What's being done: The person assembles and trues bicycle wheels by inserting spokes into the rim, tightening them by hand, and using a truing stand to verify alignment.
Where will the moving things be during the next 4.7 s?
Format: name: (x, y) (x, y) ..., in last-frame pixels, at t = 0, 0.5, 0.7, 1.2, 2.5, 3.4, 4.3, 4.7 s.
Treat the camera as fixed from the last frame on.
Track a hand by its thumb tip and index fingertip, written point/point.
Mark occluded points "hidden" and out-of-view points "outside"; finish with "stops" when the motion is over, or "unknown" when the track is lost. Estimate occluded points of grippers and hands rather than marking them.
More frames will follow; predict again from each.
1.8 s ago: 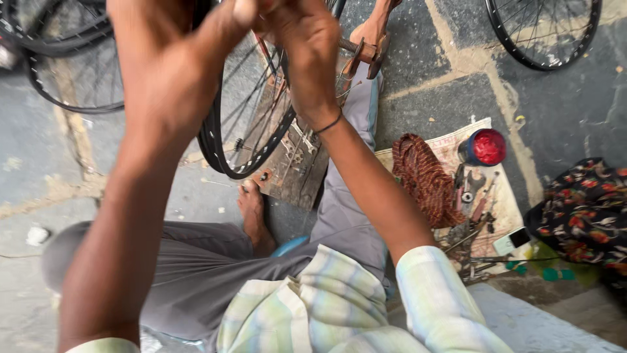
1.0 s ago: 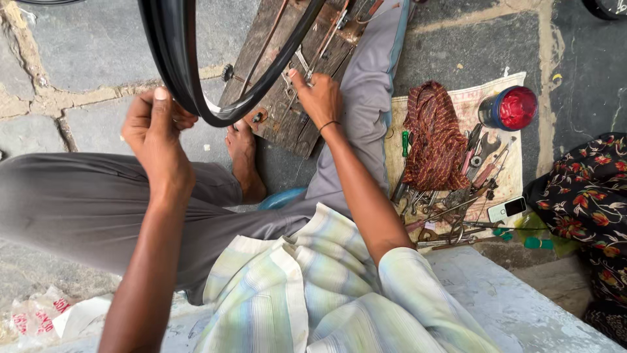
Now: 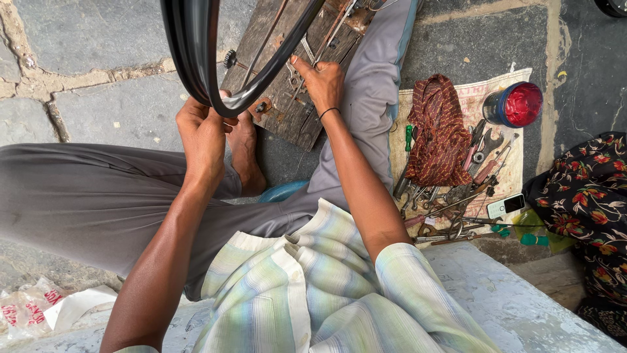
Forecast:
black spoked bicycle wheel: (233, 47) (230, 43) (228, 43) (229, 42) (235, 39) (238, 42) (240, 35) (235, 41)
left hand: (222, 92)/(228, 102) (225, 94)/(227, 100) (225, 94)/(228, 101) (227, 95)/(229, 102) (248, 107)/(233, 97) (249, 109)/(230, 89) (232, 56)/outside (246, 108)/(221, 85)

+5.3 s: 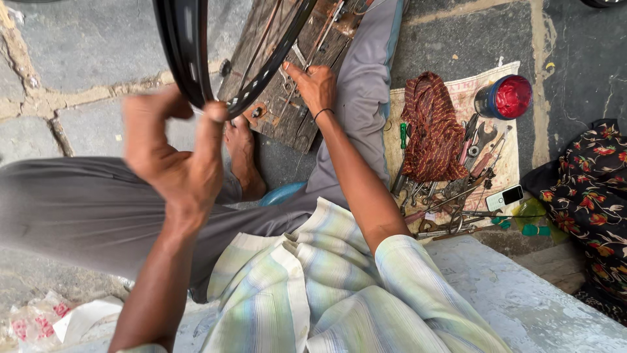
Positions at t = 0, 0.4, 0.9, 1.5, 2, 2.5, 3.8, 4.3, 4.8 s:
black spoked bicycle wheel: (228, 47) (226, 45) (226, 49) (228, 46) (230, 46) (229, 47) (230, 48) (241, 38) (373, 32)
small round metal spoke key: hidden hidden hidden hidden hidden hidden hidden (284, 71) (240, 66)
left hand: (215, 100)/(195, 88) (222, 68)/(175, 36) (244, 114)/(225, 94) (234, 113)/(214, 97) (241, 111)/(220, 91) (249, 113)/(229, 94) (243, 113)/(227, 101) (192, 124)/(194, 113) (161, 90)/(155, 86)
right hand: (286, 65)/(306, 90) (285, 63)/(307, 88) (284, 64)/(307, 88) (285, 64)/(307, 88) (286, 62)/(307, 86) (285, 63)/(306, 87) (287, 64)/(307, 88) (285, 89)/(295, 79) (195, 93)/(199, 35)

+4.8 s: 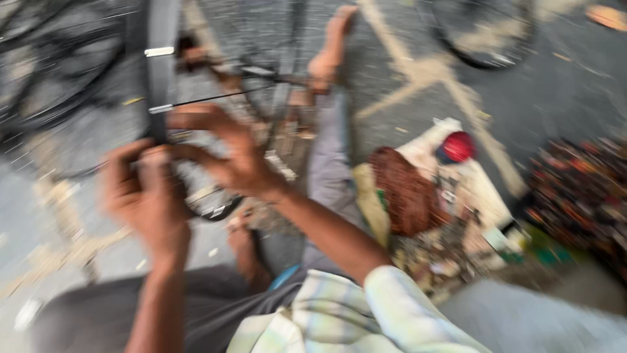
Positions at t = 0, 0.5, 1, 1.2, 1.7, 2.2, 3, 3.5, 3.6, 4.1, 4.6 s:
black spoked bicycle wheel: (220, 88) (234, 84) (223, 88) (220, 84) (215, 119) (221, 148) stops
small round metal spoke key: (211, 143) (158, 140) (167, 143) (171, 133) (254, 125) (288, 176) (299, 185) stops
left hand: (155, 150)/(155, 153) (144, 155)/(153, 158) (140, 151)/(157, 160) (149, 150)/(170, 153) (178, 185)/(195, 186) (222, 155)/(215, 166) (254, 164)/(253, 176) (254, 165)/(249, 177) stops
right hand: (177, 154)/(172, 120) (162, 161)/(147, 125) (165, 157)/(164, 131) (173, 151)/(171, 123) (258, 142)/(263, 130) (287, 178)/(287, 182) (302, 184)/(300, 189) stops

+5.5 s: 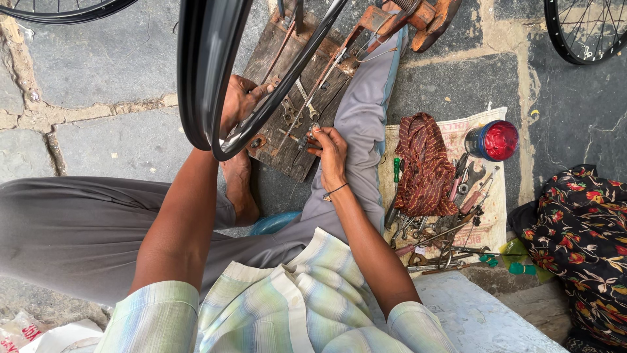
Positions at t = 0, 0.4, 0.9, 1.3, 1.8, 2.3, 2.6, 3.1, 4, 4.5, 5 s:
black spoked bicycle wheel: (250, 64) (250, 64) (250, 64) (250, 64) (250, 64) (250, 64) (258, 48) (253, 46) (260, 45) (261, 60) (264, 65)
small round metal spoke key: (315, 127) (313, 127) (313, 127) (314, 127) (315, 128) (320, 124) (319, 124) (319, 123) (317, 126) (325, 121) (332, 105)
left hand: (269, 87)/(253, 100) (269, 88)/(254, 105) (268, 86)/(254, 104) (270, 88)/(256, 103) (268, 87)/(256, 99) (256, 66)/(250, 53) (245, 65)/(274, 60) (251, 75)/(284, 80) (279, 103)/(288, 98) stops
right hand: (318, 129)/(313, 133) (318, 129)/(313, 133) (317, 128)/(313, 132) (318, 129)/(313, 133) (318, 129)/(313, 133) (320, 127)/(316, 130) (321, 125)/(317, 128) (319, 124)/(315, 129) (318, 126)/(313, 131) (322, 123)/(321, 125) (326, 113)/(331, 105)

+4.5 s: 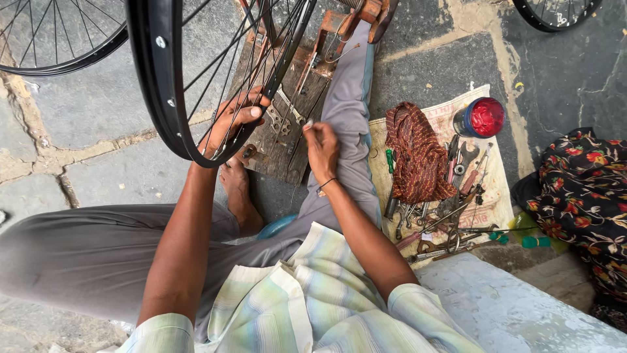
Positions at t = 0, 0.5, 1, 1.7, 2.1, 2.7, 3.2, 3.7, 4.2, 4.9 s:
black spoked bicycle wheel: (218, 71) (218, 74) (223, 68) (218, 70) (222, 72) (247, 22) stops
small round metal spoke key: (309, 124) (313, 108) (301, 106) hidden hidden (297, 124) stops
rusty truing stand screw knob: (382, 17) (382, 17) (382, 17) (382, 17) (382, 17) (382, 17) (379, 35) (369, 31) (378, 35) (381, 47)
left hand: (258, 110)/(267, 104) (257, 108)/(268, 104) (258, 111)/(270, 104) (261, 111)/(271, 104) (260, 111)/(270, 105) outside/(168, 1) outside outside outside outside
right hand: (307, 126)/(307, 129) (309, 116)/(313, 108) (306, 116)/(305, 107) (303, 136)/(303, 122) (306, 127)/(302, 119) (424, 37)/(415, 36) (395, 7)/(392, 14) (379, 20)/(384, 14) (387, 6)/(377, 25) outside/(386, 12)

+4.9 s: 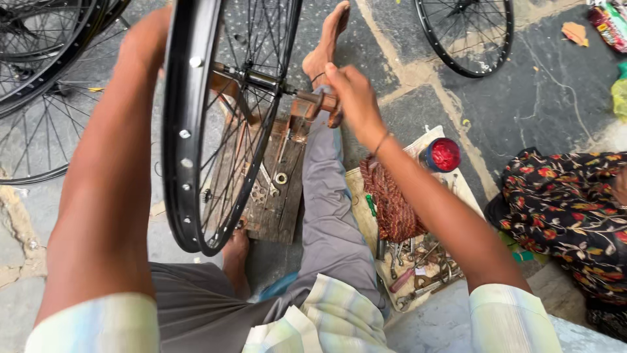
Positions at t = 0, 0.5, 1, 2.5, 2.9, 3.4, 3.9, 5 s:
rusty truing stand screw knob: (334, 106) (326, 101) (322, 101) (328, 105) (327, 105) (327, 106) (333, 108) (329, 101)
rusty truing stand screw knob: hidden (176, 44) (164, 52) hidden (164, 57) hidden hidden (164, 53)
left hand: outside/(178, 17) (167, 13)/(182, 26) (174, 4)/(173, 30) (166, 28)/(182, 37) (179, 24)/(191, 41) (171, 26)/(178, 44) (167, 36)/(181, 27) (164, 16)/(177, 44)
right hand: (332, 71)/(332, 81) (325, 93)/(328, 78) (318, 71)/(322, 76) (326, 81)/(325, 89) (315, 115)/(329, 88) (333, 93)/(330, 87) (331, 73)/(330, 81) (328, 91)/(328, 76)

